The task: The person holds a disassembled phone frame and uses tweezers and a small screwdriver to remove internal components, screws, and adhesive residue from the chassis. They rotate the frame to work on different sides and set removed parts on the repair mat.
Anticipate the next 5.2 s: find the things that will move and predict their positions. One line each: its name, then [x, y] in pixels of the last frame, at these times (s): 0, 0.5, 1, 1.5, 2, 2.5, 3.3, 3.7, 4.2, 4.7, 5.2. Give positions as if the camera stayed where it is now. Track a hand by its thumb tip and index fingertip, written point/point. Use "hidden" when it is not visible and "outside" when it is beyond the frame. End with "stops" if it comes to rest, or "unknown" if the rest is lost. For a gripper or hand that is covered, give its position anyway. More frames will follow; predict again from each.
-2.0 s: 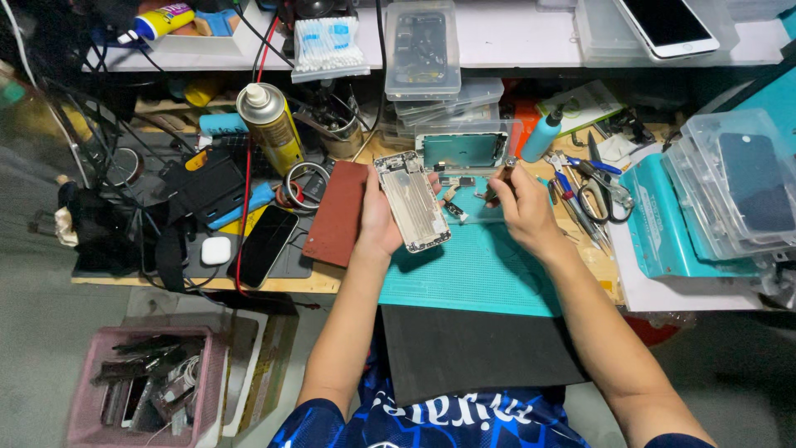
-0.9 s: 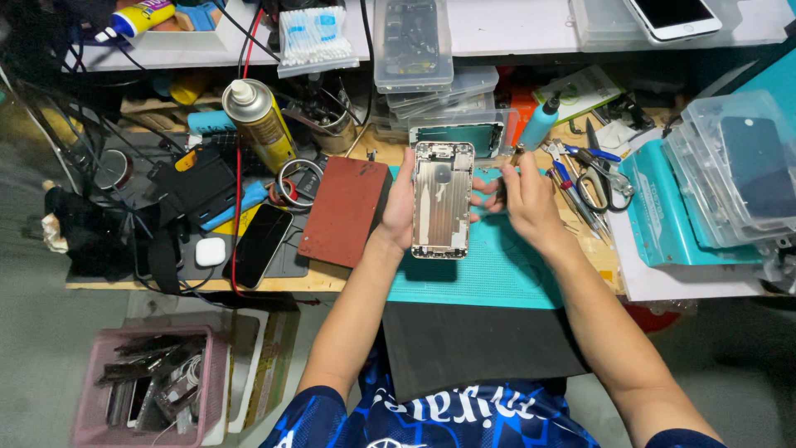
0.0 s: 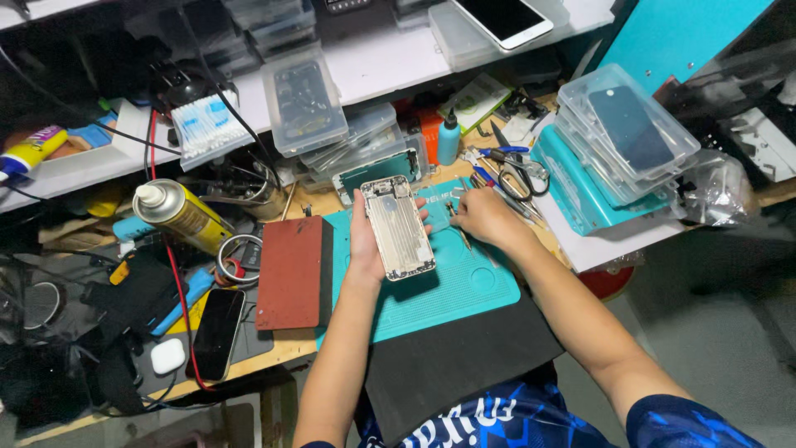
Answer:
silver phone chassis: [398, 228] [401, 223] [400, 225] [406, 229] [400, 231] [385, 232] [381, 238] [397, 233] [401, 239] stops
metal tweezers: hidden hidden [423, 194] [413, 201] [412, 200] [445, 179] [427, 204] [428, 215] [426, 211] [429, 208] [436, 209]
left hand: [353, 189]/[411, 187] [363, 191]/[411, 184] [361, 192]/[413, 186] [367, 200]/[416, 192] [362, 197]/[420, 204] [339, 203]/[393, 191] [339, 216]/[384, 198] [354, 207]/[402, 191] [359, 212]/[409, 200] stops
right hand: [449, 217]/[462, 213] [475, 190]/[480, 180] [422, 196]/[415, 184] [415, 203]/[409, 191] [418, 203]/[414, 195] [450, 183]/[450, 177] [431, 210]/[431, 199] [433, 222]/[436, 216] [431, 219]/[431, 213] [434, 216]/[438, 212] [434, 210]/[428, 198]

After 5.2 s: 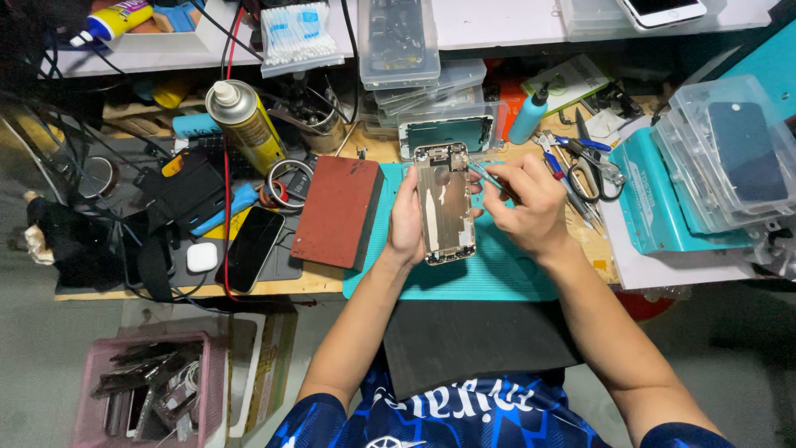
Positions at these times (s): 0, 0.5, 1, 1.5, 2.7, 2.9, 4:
silver phone chassis: [444, 204] [445, 204] [446, 200] [447, 202] [454, 200] [455, 202] [405, 191]
left hand: [410, 165]/[462, 163] [410, 162]/[463, 161] [415, 153]/[467, 155] [413, 159]/[465, 161] [419, 161]/[469, 167] [421, 160]/[472, 166] [368, 155]/[419, 149]

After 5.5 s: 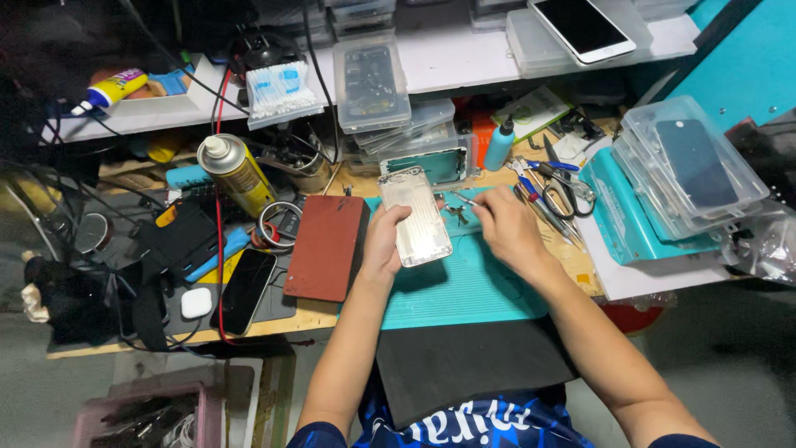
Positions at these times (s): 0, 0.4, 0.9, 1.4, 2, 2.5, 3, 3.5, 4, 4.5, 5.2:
silver phone chassis: [415, 217] [447, 232] [439, 238] [410, 205] [412, 212] [426, 213] [413, 208] stops
metal tweezers: [470, 202] [510, 168] [494, 186] [484, 186] [486, 191] [478, 196] [481, 186] [480, 185] [476, 190] [473, 200] [481, 209]
left hand: [408, 209]/[420, 186] [444, 227]/[452, 206] [420, 216]/[432, 204] [440, 239]/[402, 165] [425, 211]/[431, 185] [447, 221]/[443, 193] [429, 212]/[433, 194] [423, 215]/[432, 189] [423, 214]/[432, 188] [424, 213]/[430, 185] [422, 215]/[424, 187]
right hand: [477, 208]/[479, 204] [491, 175]/[480, 186] [478, 201]/[480, 214] [470, 197]/[467, 209] [466, 200]/[462, 201] [463, 208]/[464, 208] [473, 198]/[467, 201] [485, 189]/[473, 200] [480, 197]/[469, 194] [471, 208]/[463, 192] [479, 215]/[478, 198]

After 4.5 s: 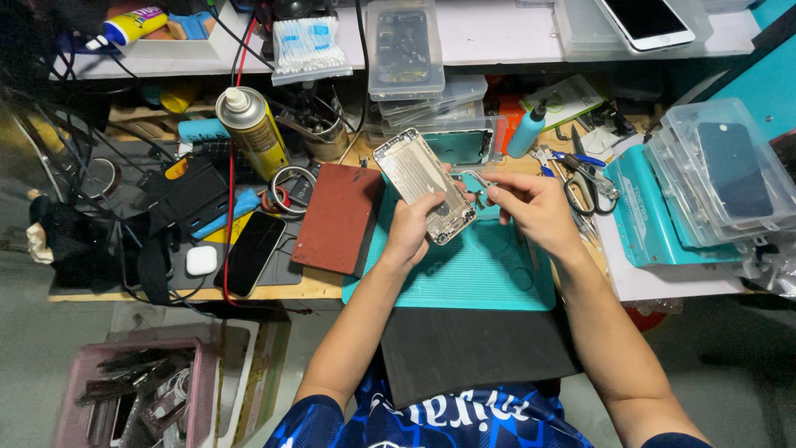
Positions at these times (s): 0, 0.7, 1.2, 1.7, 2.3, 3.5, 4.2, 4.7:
silver phone chassis: [424, 187] [426, 186] [424, 188] [421, 190] [426, 189] [429, 188] [358, 185] [367, 188]
metal tweezers: [493, 185] [501, 195] [482, 201] [484, 204] [479, 200] [495, 210] [480, 184] [451, 181]
left hand: [440, 194]/[448, 166] [438, 196]/[442, 168] [437, 197]/[447, 174] [435, 197]/[452, 183] [436, 197]/[455, 182] [431, 191]/[442, 161] [372, 187]/[389, 173] [376, 190]/[394, 175]
right hand: [490, 193]/[482, 176] [498, 201]/[499, 183] [483, 208]/[488, 198] [479, 207]/[484, 197] [486, 205]/[487, 199] [493, 213]/[496, 206] [479, 187]/[481, 178] [453, 191]/[444, 171]

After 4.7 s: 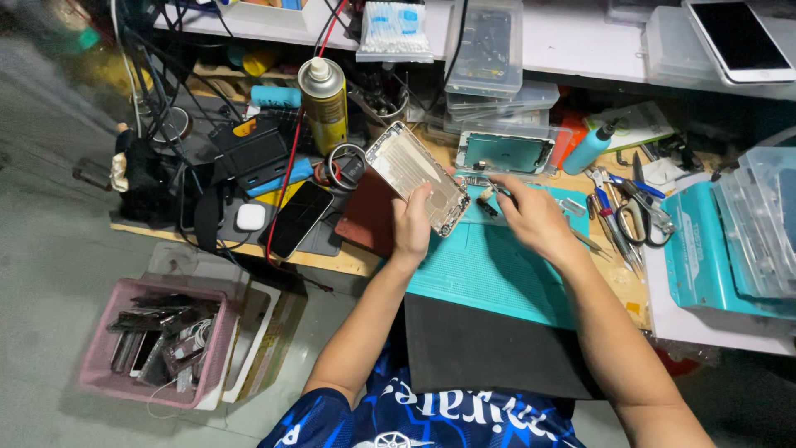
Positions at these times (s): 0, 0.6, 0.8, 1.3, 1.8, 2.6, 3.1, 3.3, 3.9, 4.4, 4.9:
silver phone chassis: [417, 179] [461, 181] [466, 175] [465, 173] [466, 174] [469, 179] [471, 180] [472, 181] [490, 178] [495, 174] [488, 173]
metal tweezers: [499, 188] [551, 189] [556, 198] [543, 210] [531, 205] [532, 210] [531, 211] [533, 211] [545, 208] [551, 204] [558, 210]
left hand: [425, 183]/[445, 171] [488, 207]/[474, 150] [491, 200]/[490, 151] [496, 201]/[489, 151] [498, 202]/[492, 154] [493, 208]/[497, 160] [489, 208]/[502, 166] [490, 209]/[508, 167] [495, 203]/[529, 174] [503, 199]/[534, 171] [503, 201]/[524, 169]
right hand: [499, 198]/[493, 178] [555, 202]/[550, 183] [554, 205]/[551, 190] [539, 214]/[542, 198] [536, 214]/[534, 201] [534, 212]/[530, 204] [538, 214]/[533, 207] [539, 214]/[535, 208] [554, 214]/[548, 208] [557, 210]/[550, 200] [556, 213]/[551, 202]

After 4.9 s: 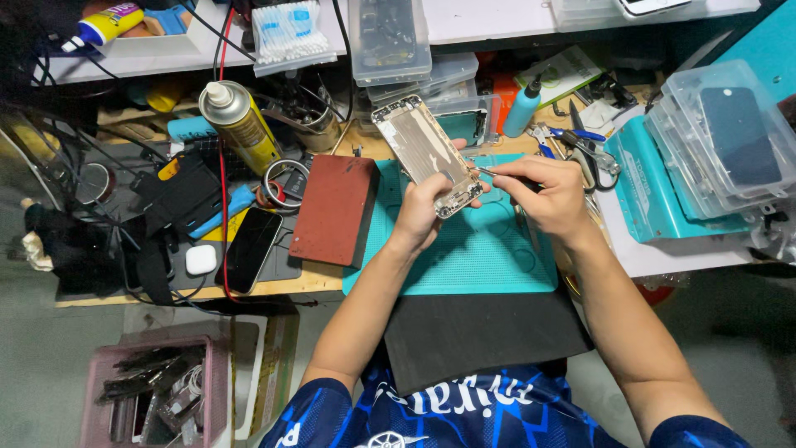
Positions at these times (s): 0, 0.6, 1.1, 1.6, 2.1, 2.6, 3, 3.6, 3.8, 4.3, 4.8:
silver phone chassis: [428, 156] [428, 156] [424, 153] [423, 153] [405, 158] [409, 154] [453, 165] [464, 185] [466, 186] [461, 184] [442, 178]
metal tweezers: [501, 177] [506, 171] [502, 180] [498, 182] [514, 170] [490, 168] [522, 141] [471, 156] [471, 159] [503, 159] [496, 148]
left hand: [448, 180]/[463, 143] [449, 180]/[461, 139] [455, 173]/[451, 136] [453, 182]/[449, 135] [435, 180]/[421, 140] [422, 189]/[419, 189] [432, 189]/[427, 178] [442, 180]/[444, 175] [440, 171]/[441, 170] [454, 206]/[453, 146] [432, 185]/[443, 142]
right hand: [500, 180]/[494, 170] [505, 174]/[500, 165] [497, 181]/[494, 167] [497, 181]/[491, 168] [510, 169]/[510, 160] [489, 176]/[485, 158] [515, 143]/[516, 133] [499, 165]/[490, 149] [499, 168]/[493, 162] [485, 175]/[483, 173] [499, 162]/[491, 144]

